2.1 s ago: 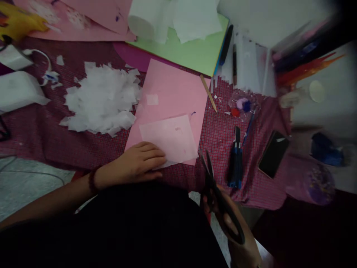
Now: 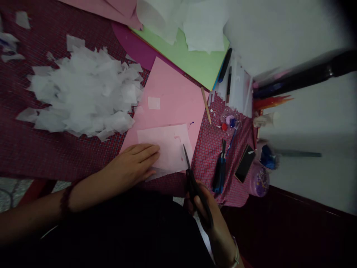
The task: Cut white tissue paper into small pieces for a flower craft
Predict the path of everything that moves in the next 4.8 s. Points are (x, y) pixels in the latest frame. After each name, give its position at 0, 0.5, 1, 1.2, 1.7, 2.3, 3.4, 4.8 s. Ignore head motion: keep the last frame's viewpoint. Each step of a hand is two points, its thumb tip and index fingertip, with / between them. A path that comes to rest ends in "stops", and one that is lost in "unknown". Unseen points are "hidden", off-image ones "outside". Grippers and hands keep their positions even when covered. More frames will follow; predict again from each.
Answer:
black-handled scissors: (193, 182) (193, 178) (193, 169) (191, 169) (190, 161) (190, 158) (212, 182) (215, 189)
narrow white tissue strip: hidden hidden hidden hidden hidden hidden (198, 146) (196, 137)
left hand: (155, 168)/(160, 156) (152, 166)/(160, 157) (152, 165)/(160, 157) (153, 165)/(161, 157) (153, 164)/(161, 157) (152, 163)/(160, 156) (154, 163)/(160, 157) (197, 138)/(194, 130)
right hand: (191, 193)/(187, 181) (196, 189)/(188, 180) (193, 180)/(187, 177) (193, 180)/(187, 179) (195, 170)/(187, 172) (192, 166)/(189, 168) (227, 194)/(208, 184) (224, 209)/(199, 188)

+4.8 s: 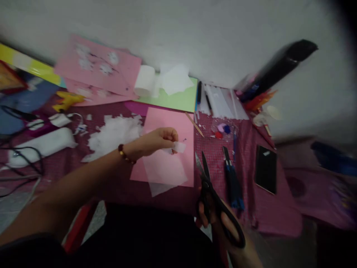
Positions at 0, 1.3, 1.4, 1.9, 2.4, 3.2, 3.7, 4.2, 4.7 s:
black-handled scissors: (210, 192) (144, 167) (143, 167) (142, 165) (137, 160) (140, 161) (148, 160) (144, 161) (149, 162)
narrow white tissue strip: (178, 147) (117, 144) (118, 144) (118, 145) (114, 144) (111, 141) (111, 139) (114, 142) (119, 142)
left hand: (178, 148)/(175, 143) (117, 145)/(115, 138) (118, 143)/(116, 138) (118, 142)/(117, 138) (115, 142)/(114, 135) (107, 140)/(109, 136) (113, 142)/(109, 131) (117, 148)/(113, 130) (119, 150)/(118, 130)
right hand: (218, 209)/(197, 195) (149, 189)/(138, 162) (148, 189)/(137, 162) (146, 184)/(139, 160) (140, 168)/(138, 170) (148, 172)/(140, 168) (156, 168)/(147, 165) (142, 171)/(143, 166) (146, 173)/(144, 159)

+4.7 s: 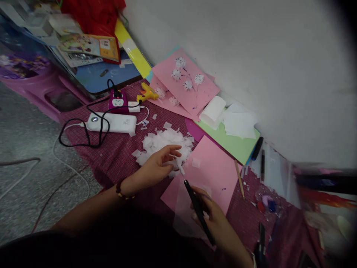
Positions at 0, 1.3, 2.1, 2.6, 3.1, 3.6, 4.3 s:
black-handled scissors: (192, 197) (190, 184) (187, 179) (196, 186) (209, 238) outside outside
white tissue paper sheet: (187, 211) (187, 211) (187, 211) (187, 211) (187, 211) (199, 210) (195, 204)
narrow white tissue strip: (177, 162) (166, 147) (167, 150) hidden hidden hidden hidden
left hand: (173, 168)/(182, 150) (160, 153)/(156, 153) (163, 156)/(160, 155) (163, 153)/(173, 137) (172, 164)/(178, 159) (188, 212)/(185, 213) (181, 236)/(190, 218)
right hand: (188, 211)/(185, 187) (200, 202)/(183, 187) (195, 194)/(182, 187) (215, 203)/(184, 187) unknown

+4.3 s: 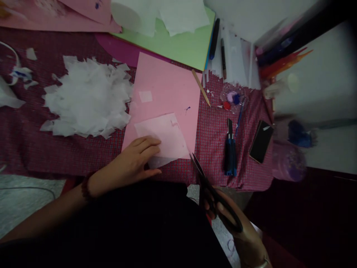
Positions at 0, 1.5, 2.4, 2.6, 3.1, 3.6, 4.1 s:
black-handled scissors: (208, 189) (187, 171) (188, 164) (191, 173) (183, 159) (181, 157) (180, 149)
left hand: (160, 169)/(161, 153) (156, 158)/(160, 159) (151, 152)/(160, 150) (151, 150)/(157, 150) (154, 157)/(157, 161) stops
right hand: (217, 203)/(205, 199) (189, 180)/(184, 176) (192, 176)/(185, 182) (200, 185)/(190, 188) (183, 167)/(180, 175) (181, 166)/(180, 175) (177, 155)/(176, 166)

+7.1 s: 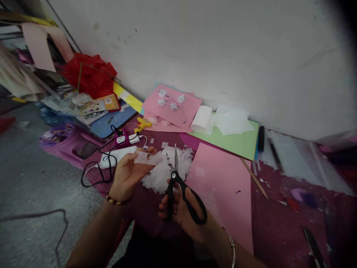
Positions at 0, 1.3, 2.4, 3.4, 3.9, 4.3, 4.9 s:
black-handled scissors: (176, 182) (176, 190) (174, 177) (172, 178) (175, 175) (175, 173) (178, 173)
narrow white tissue strip: (147, 159) (154, 149) (161, 152) (165, 148) (167, 147) (167, 150) (162, 148)
left hand: (140, 154)/(140, 151) (145, 144)/(144, 141) (154, 151)/(152, 150) (161, 145)/(158, 145) (163, 147)/(159, 148) (165, 148)/(162, 150) (162, 149)/(159, 143)
right hand: (185, 188)/(169, 184) (185, 199)/(169, 195) (177, 186)/(167, 185) (180, 189)/(165, 185) (181, 184)/(168, 179) (179, 182)/(171, 190) (186, 181)/(170, 177)

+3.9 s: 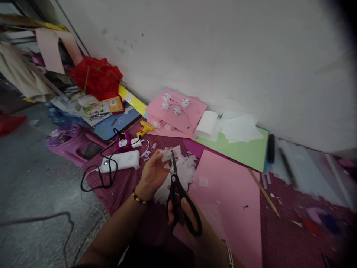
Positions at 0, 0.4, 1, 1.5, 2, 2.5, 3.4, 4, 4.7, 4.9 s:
black-handled scissors: (177, 186) (177, 184) (180, 184) (184, 184) (253, 212) (235, 204) stops
white tissue paper sheet: (208, 217) (208, 217) (208, 217) (208, 217) (208, 217) (208, 217) (208, 217) (208, 217) (213, 252) (210, 243)
left hand: (165, 154)/(161, 155) (167, 156)/(164, 158) (164, 156)/(161, 149) (169, 161)/(171, 149) (168, 147)/(170, 159) (195, 189)/(207, 186) (168, 174)/(178, 166) (189, 180)/(195, 183) outside (206, 267)/outside
right hand: (182, 198)/(169, 189) (181, 196)/(171, 203) (189, 195)/(172, 187) (201, 191)/(177, 185) (248, 223)/(244, 207) (240, 224)/(235, 202) (238, 220)/(235, 199) (238, 220)/(234, 201) stops

